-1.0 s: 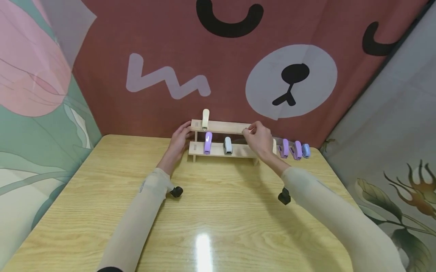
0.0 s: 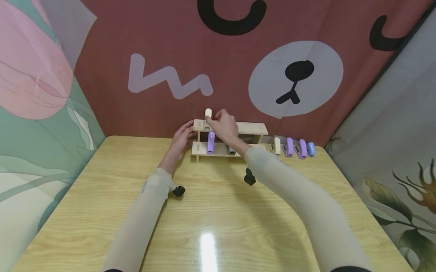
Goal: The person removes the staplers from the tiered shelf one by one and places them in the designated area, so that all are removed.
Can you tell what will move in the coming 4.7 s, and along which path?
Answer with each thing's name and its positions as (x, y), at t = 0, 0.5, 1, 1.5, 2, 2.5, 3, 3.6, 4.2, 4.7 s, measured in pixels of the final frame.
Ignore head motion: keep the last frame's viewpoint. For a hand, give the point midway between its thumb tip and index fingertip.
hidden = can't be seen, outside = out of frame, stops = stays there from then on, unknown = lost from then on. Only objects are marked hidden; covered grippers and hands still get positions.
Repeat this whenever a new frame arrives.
cream stapler: (208, 116) (208, 116) (207, 117) (208, 117) (217, 114) (232, 117) (248, 124) (271, 134) (296, 148) (309, 159)
right hand: (212, 118) (209, 120) (209, 121) (209, 121) (219, 118) (234, 120) (250, 127) (274, 138) (299, 152) (313, 162)

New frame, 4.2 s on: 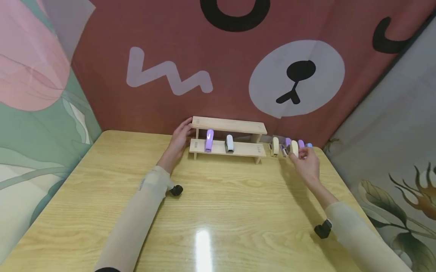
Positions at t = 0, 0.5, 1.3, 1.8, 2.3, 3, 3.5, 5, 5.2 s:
cream stapler: (294, 149) (307, 160) (313, 162) stops
right hand: (297, 153) (311, 163) (318, 166) (317, 166) (317, 160) (293, 153) (273, 148) (231, 148) (232, 148)

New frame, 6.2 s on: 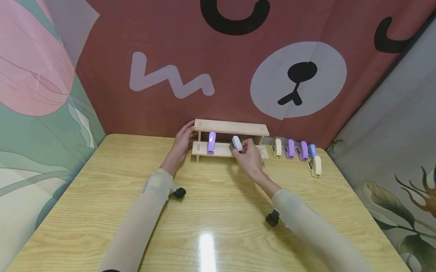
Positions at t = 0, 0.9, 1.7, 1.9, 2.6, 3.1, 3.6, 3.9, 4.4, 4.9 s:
pale blue stapler: (236, 144) (267, 149) (296, 158) (298, 160) (299, 162) stops
right hand: (240, 149) (270, 154) (298, 164) (300, 165) (303, 167) (302, 168) (303, 168) (305, 164) (290, 157) (261, 151)

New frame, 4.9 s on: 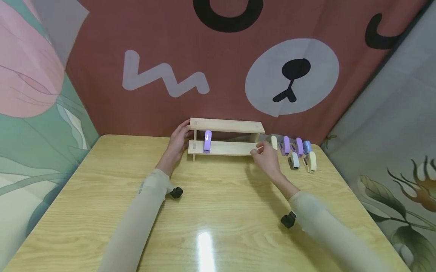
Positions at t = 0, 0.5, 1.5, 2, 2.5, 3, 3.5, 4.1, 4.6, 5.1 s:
purple stapler: (207, 141) (207, 141) (208, 141) (208, 141) (209, 141) (216, 140) (228, 142) (253, 148) (279, 151) (285, 154)
right hand: (257, 149) (234, 146) (207, 147) (209, 147) (211, 146) (218, 146) (230, 147) (255, 153) (282, 156) (286, 159)

